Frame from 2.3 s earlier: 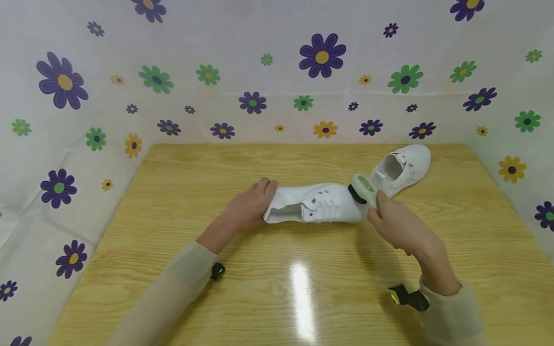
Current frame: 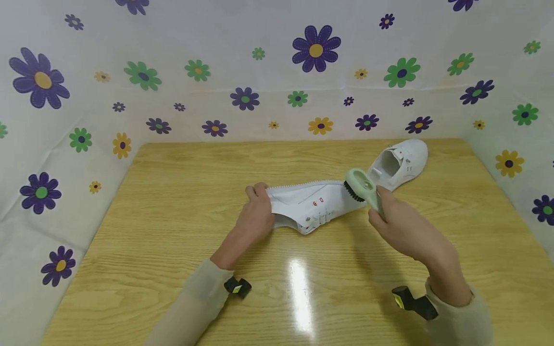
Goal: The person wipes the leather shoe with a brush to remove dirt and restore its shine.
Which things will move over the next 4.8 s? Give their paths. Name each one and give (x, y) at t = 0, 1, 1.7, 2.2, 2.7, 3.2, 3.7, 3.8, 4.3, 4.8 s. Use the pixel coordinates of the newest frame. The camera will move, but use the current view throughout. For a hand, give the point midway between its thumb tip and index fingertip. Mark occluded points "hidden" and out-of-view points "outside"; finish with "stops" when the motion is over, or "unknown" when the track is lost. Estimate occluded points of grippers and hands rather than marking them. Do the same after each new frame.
pale green shoe brush: (370, 195) (321, 203) (329, 200) (327, 203) (313, 219) (344, 195) (306, 204) (297, 205) (321, 197) (293, 213)
right hand: (356, 205) (316, 202) (317, 200) (311, 204) (300, 210) (327, 189) (296, 196) (287, 199) (307, 191) (284, 207)

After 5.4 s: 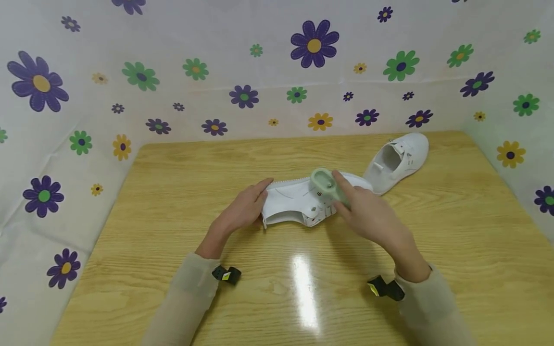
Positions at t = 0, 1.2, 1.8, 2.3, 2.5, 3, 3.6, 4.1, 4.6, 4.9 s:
pale green shoe brush: (334, 193) (330, 193) (286, 208) (309, 198) (328, 191) (341, 194) (356, 189) (359, 200) (343, 194) (367, 190)
right hand: (318, 188) (316, 189) (276, 202) (299, 193) (315, 186) (330, 199) (344, 196) (348, 207) (337, 200) (354, 198)

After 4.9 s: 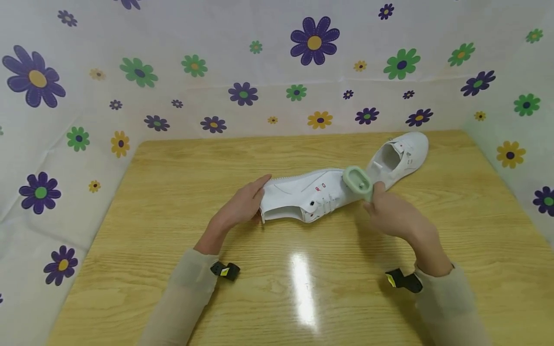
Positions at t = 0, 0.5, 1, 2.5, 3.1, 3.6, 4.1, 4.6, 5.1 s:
white leather shoe: (313, 194) (313, 194) (310, 200) (312, 208) (310, 216) stops
pale green shoe brush: (366, 189) (365, 191) (335, 196) (365, 181) (387, 191) (393, 206) (397, 228) (401, 231) (403, 239)
left hand: (260, 181) (260, 181) (262, 184) (259, 202) (259, 207) (260, 201) (261, 207) stops
right hand: (353, 197) (352, 197) (330, 199) (347, 178) (364, 196) (366, 197) (369, 217) (374, 222) (377, 226)

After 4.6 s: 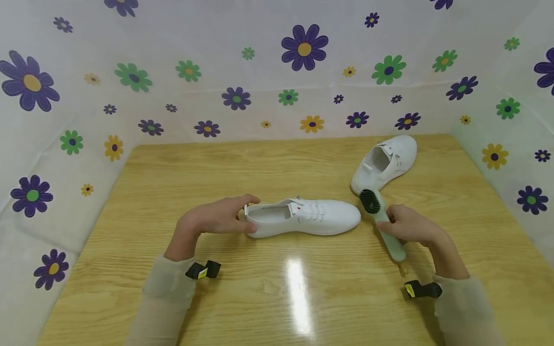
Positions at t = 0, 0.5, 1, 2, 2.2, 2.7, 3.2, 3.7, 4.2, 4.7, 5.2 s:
white leather shoe: (302, 217) (302, 217) (302, 217) (302, 217) (302, 217) (302, 217) (294, 217) (238, 182) (202, 173) (206, 174) (211, 175)
pale green shoe brush: (383, 225) (384, 232) (381, 232) (399, 265) stops
left hand: (252, 211) (251, 211) (250, 212) (250, 208) (257, 199) (264, 205) (251, 204) (202, 184) (175, 184) (184, 187) (197, 164)
right hand: (365, 223) (368, 227) (367, 228) (358, 211) (352, 204) (338, 199) (329, 204) (325, 205) (329, 204) stops

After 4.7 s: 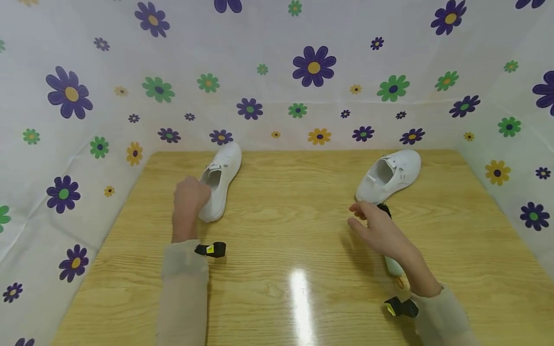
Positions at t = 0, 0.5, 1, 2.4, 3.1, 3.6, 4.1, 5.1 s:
white leather shoe: (389, 176) (389, 176) (389, 176) (389, 176) (385, 176) (361, 179) (336, 190) (315, 205)
left hand: (198, 191) (212, 170) (245, 184) (359, 182) (346, 176) (324, 177) (298, 186) (268, 193)
right hand: (337, 211) (335, 209) (336, 210) (386, 198) (383, 198) (378, 200) (374, 204) (371, 214)

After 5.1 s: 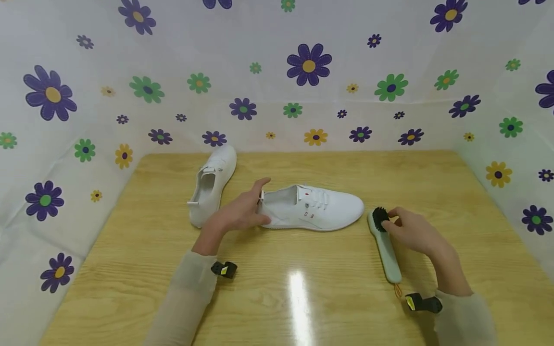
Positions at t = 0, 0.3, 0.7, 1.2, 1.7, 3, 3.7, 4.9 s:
white leather shoe: (311, 209) (310, 208) (311, 207) (310, 206) (309, 204) (310, 193) stops
pale green shoe brush: (384, 245) (384, 245) (384, 245) (384, 245) (384, 245) (385, 245) (388, 242) (390, 222)
left hand: (263, 197) (263, 197) (265, 194) (263, 198) (262, 196) (262, 185) stops
right hand: (368, 218) (370, 221) (369, 230) (371, 238) (372, 236) (369, 241) (369, 240) (364, 217)

